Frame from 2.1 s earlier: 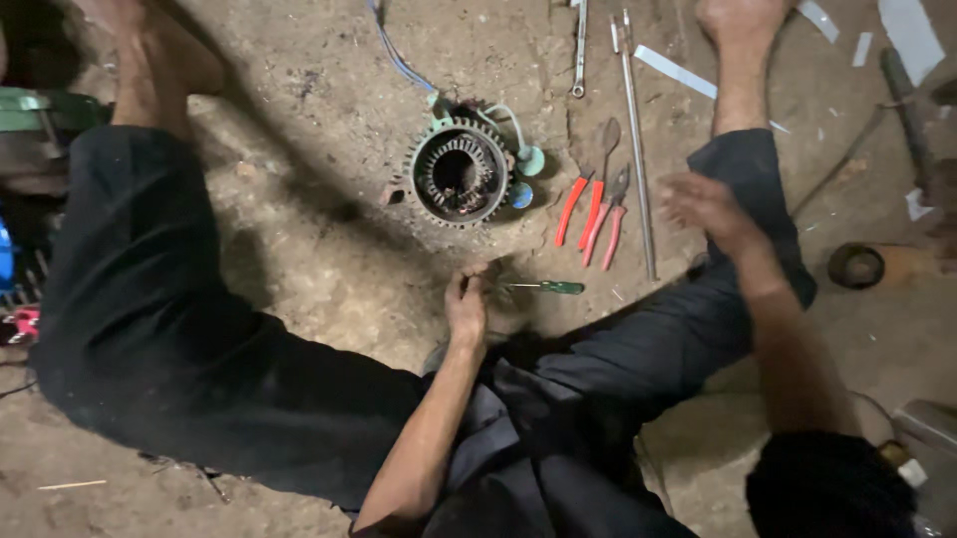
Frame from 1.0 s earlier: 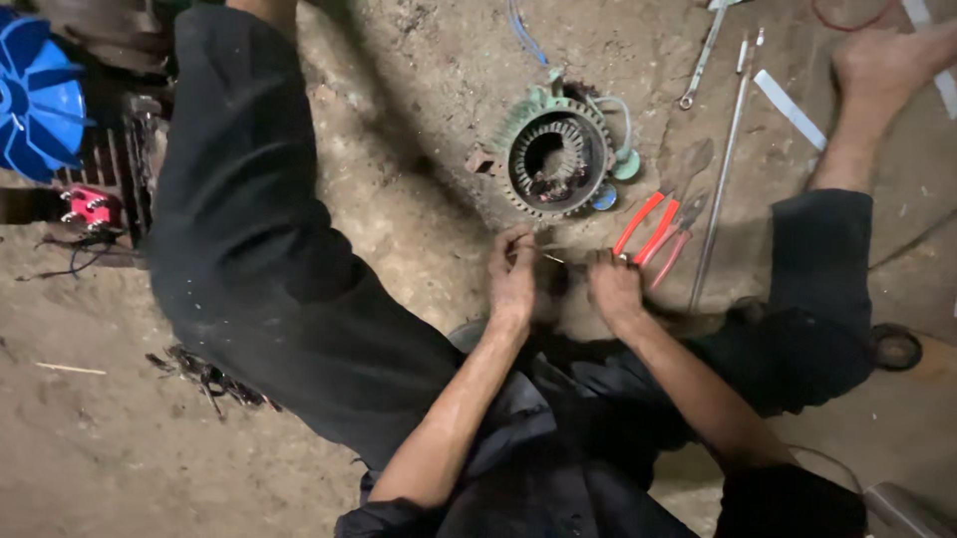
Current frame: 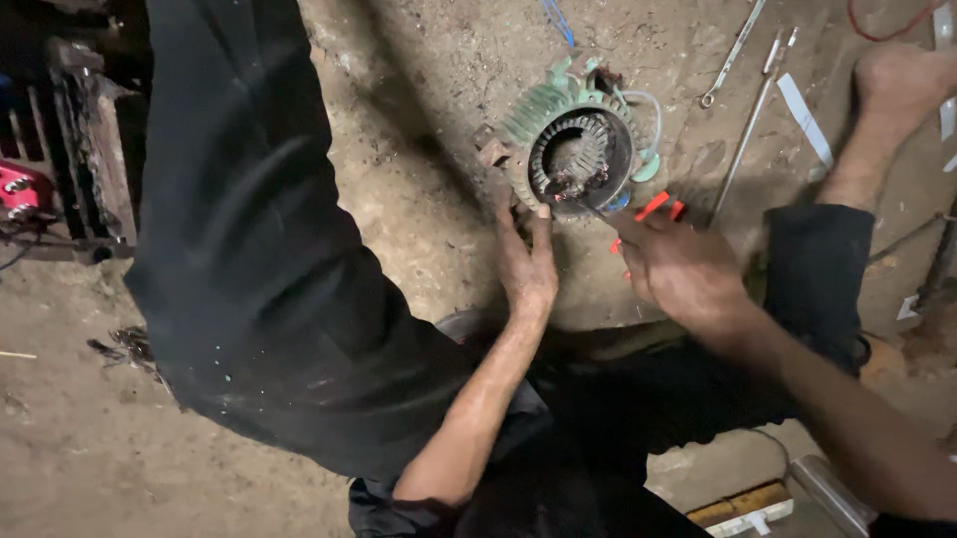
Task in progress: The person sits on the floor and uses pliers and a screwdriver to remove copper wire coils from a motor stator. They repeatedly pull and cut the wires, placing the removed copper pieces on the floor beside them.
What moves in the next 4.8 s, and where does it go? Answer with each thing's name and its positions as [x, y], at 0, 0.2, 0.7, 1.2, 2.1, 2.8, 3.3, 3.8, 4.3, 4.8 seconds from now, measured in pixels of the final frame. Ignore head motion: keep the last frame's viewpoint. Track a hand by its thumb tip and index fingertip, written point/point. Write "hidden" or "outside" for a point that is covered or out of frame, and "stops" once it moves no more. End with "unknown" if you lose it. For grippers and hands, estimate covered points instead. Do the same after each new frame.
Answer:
green-handled screwdriver: [613, 226] [611, 223] [611, 232] [602, 246] [601, 247] [616, 264] [610, 252] [601, 250] [604, 239] [603, 168]
right hand: [628, 250]/[608, 208] [627, 253]/[613, 214] [610, 268]/[610, 227] [584, 258]/[594, 229] [594, 267]/[598, 226] [610, 269]/[613, 240] [607, 259]/[603, 225] [603, 266]/[602, 228] [600, 249]/[598, 207] [600, 172]/[604, 164]

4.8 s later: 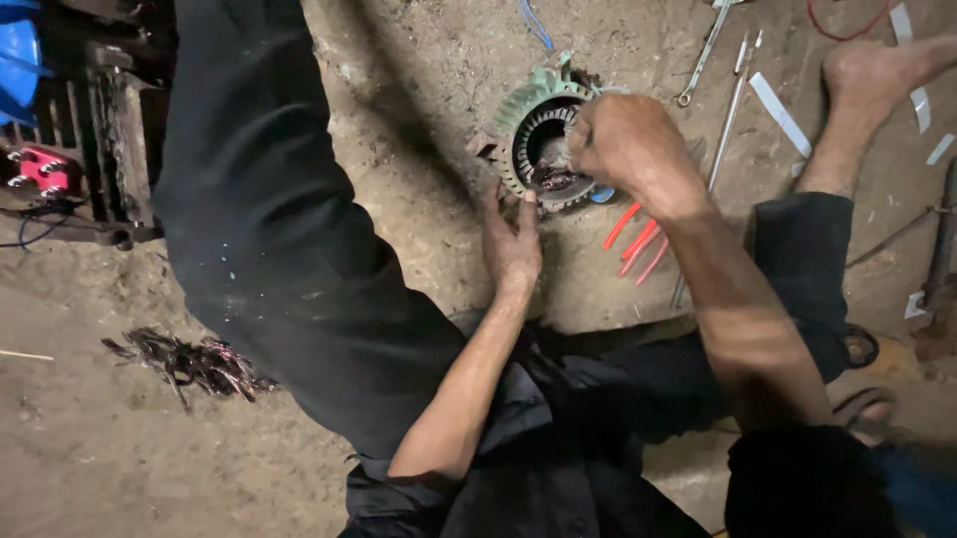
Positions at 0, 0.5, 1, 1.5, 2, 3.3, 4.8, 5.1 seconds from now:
green-handled screwdriver: [577, 146] [594, 218] [585, 216] [572, 222] [571, 196] [605, 293] hidden hidden
orange-handled cutting pliers: [637, 224] [637, 224] [637, 224] [637, 224] [637, 224] [659, 210] [620, 263] [606, 248]
left hand: [533, 194]/[494, 177] [532, 199]/[496, 182] [534, 198]/[494, 178] [532, 198]/[496, 183] [534, 200]/[498, 182] [571, 229]/[561, 205] [595, 255]/[586, 236] [586, 234]/[580, 223]
right hand: [581, 160]/[584, 153] [586, 223]/[595, 208] [582, 222]/[582, 204] [567, 235]/[575, 211] [566, 186]/[581, 186] [642, 195]/[640, 198] [686, 273]/[660, 261] [651, 253]/[628, 230]

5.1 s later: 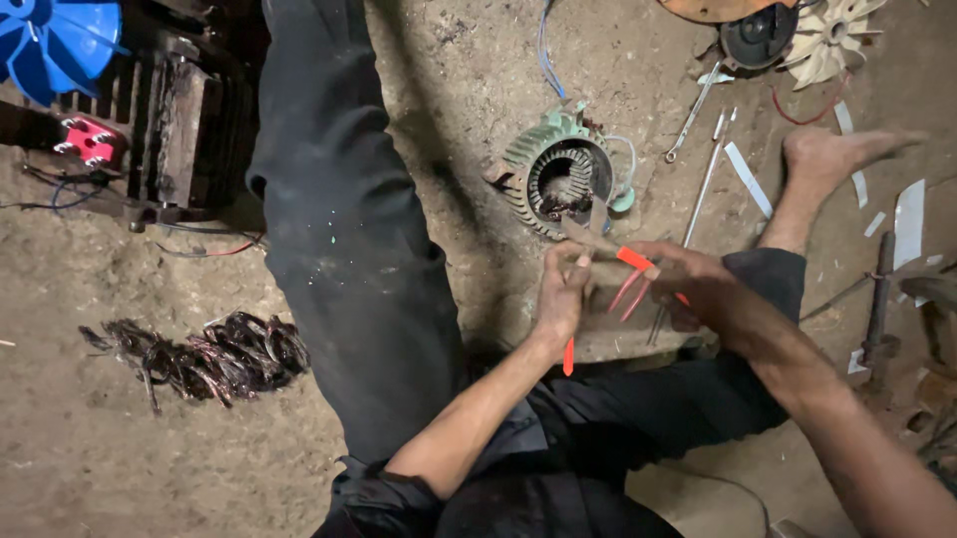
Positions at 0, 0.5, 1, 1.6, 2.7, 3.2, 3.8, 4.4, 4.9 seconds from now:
orange-handled cutting pliers: [609, 269] [607, 259] [608, 259] [603, 252] [600, 236] [602, 254] [582, 239] [583, 236] [575, 252]
left hand: [586, 257]/[579, 247] [590, 251]/[577, 240] [594, 260]/[612, 258] [593, 262]/[586, 251] [584, 210]/[634, 217] [602, 236]/[613, 247] [573, 228]/[613, 230] [592, 231]/[610, 234] [588, 251]/[603, 257]
right hand: [648, 277]/[626, 256] [661, 280]/[635, 251] [649, 271]/[629, 251] [648, 252]/[621, 237] [615, 237]/[604, 213] [612, 282]/[606, 267] [577, 257]/[571, 247] [567, 286]/[575, 274] [564, 289]/[578, 262]

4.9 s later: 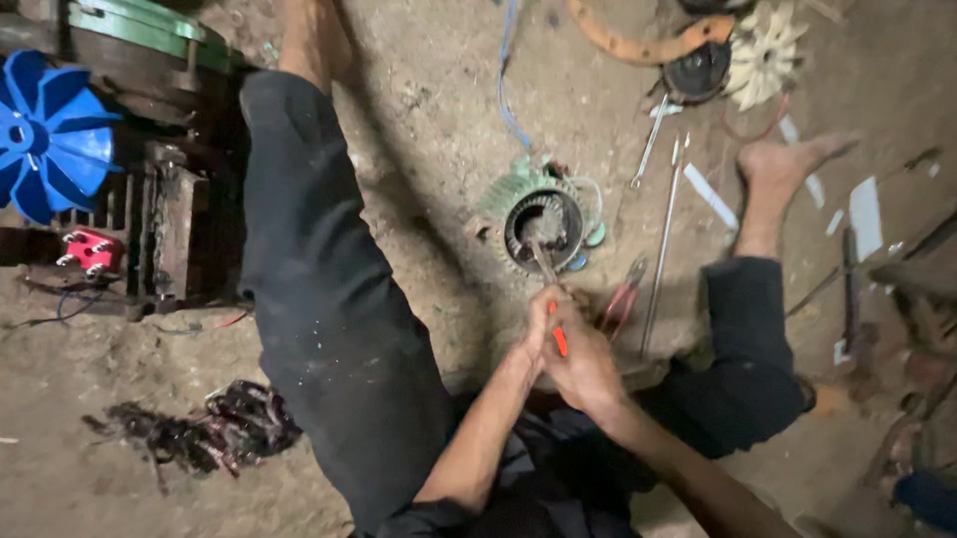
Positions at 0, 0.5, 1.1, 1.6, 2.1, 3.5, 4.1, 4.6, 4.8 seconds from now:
orange-handled cutting pliers: [553, 296] [582, 289] [572, 290] [571, 298] [579, 306] [573, 300] [593, 302] [572, 295] [570, 298]
left hand: [566, 291]/[581, 295] [586, 263]/[588, 293] [576, 290]/[618, 296] [592, 294]/[613, 295] [621, 320]/[617, 298] [571, 294]/[596, 303] [577, 292]/[589, 328] [558, 286]/[587, 308] [554, 289]/[579, 306]
right hand: [547, 337]/[556, 310] [588, 321]/[592, 332] [573, 307]/[585, 307] [601, 347]/[609, 343] [594, 359]/[594, 351] [569, 320]/[566, 326] [651, 291]/[629, 291] [598, 296]/[590, 304] [584, 294]/[588, 302]

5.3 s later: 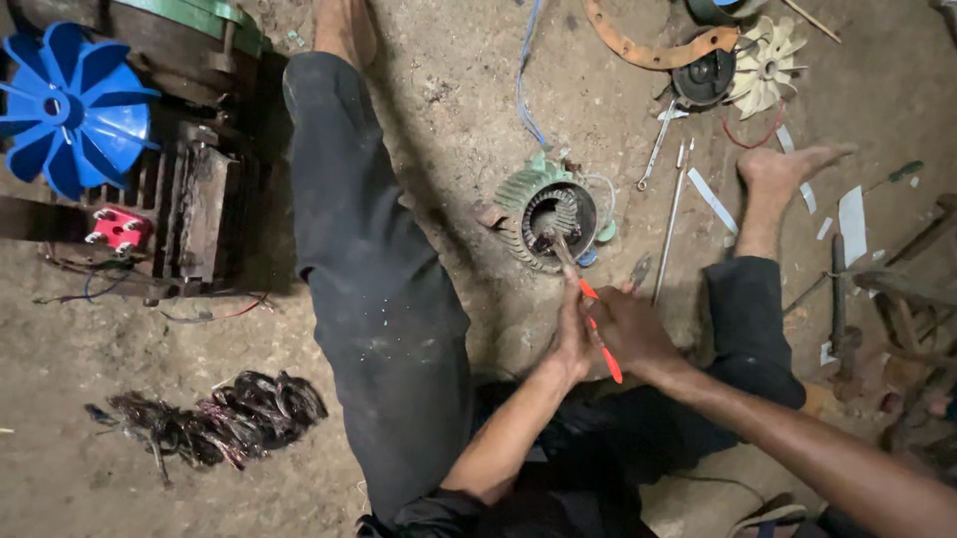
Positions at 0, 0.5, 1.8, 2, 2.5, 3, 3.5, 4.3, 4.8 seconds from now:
orange-handled cutting pliers: [585, 293] [598, 296] [585, 286] [579, 283] [581, 290] [572, 288] [626, 267] [619, 251] [619, 251]
left hand: [561, 276]/[591, 308] [583, 274]/[610, 278] [571, 271]/[597, 294] [567, 268]/[589, 289] [583, 266]/[602, 278] [578, 266]/[591, 271] [562, 247]/[555, 220] [563, 230]/[551, 207] [565, 228]/[554, 212]
right hand: [592, 305]/[598, 314] [605, 336]/[605, 337] [593, 316]/[589, 313] [591, 306]/[584, 307] [579, 288]/[580, 300] [564, 319]/[566, 332] [611, 283]/[633, 275] [564, 232]/[565, 224] [566, 229]/[572, 224]

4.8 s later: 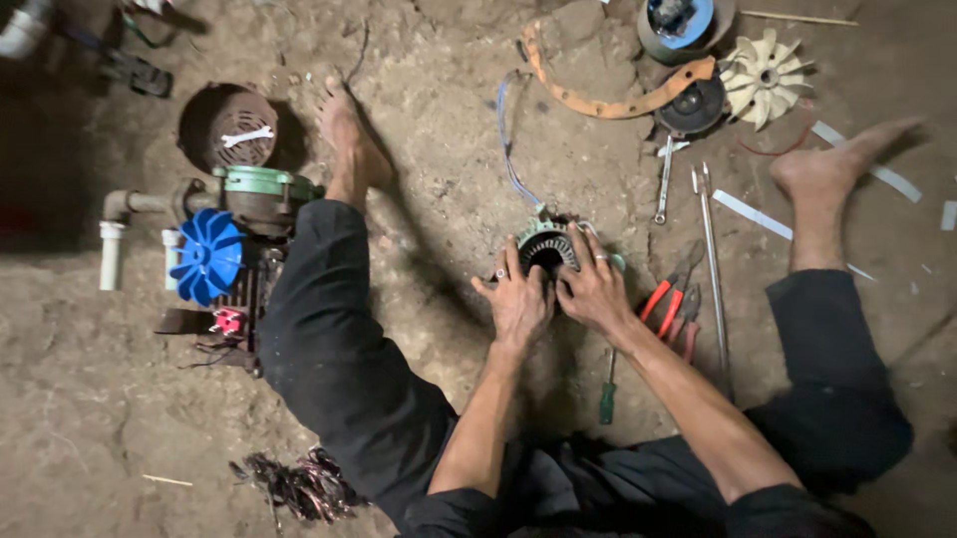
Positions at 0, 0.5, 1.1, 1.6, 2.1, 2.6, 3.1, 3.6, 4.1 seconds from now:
green-handled screwdriver: [610, 384] [610, 384] [608, 380] [571, 317] [563, 314] [559, 324] [560, 321] [556, 324] [554, 342]
left hand: [553, 284]/[541, 272] [554, 287]/[546, 273] [527, 345]/[535, 343] [538, 331]/[536, 331] [534, 321]/[526, 316] [534, 317]/[525, 314] [533, 318]/[522, 314] [538, 319]/[526, 318] [537, 323]/[525, 323]
right hand: [561, 285]/[566, 279] [564, 284]/[562, 262] [611, 362]/[625, 356] [592, 328]/[593, 311] [586, 328]/[580, 310] [580, 342]/[579, 320] [579, 332]/[577, 316] [579, 340]/[573, 318] [567, 351]/[571, 333]

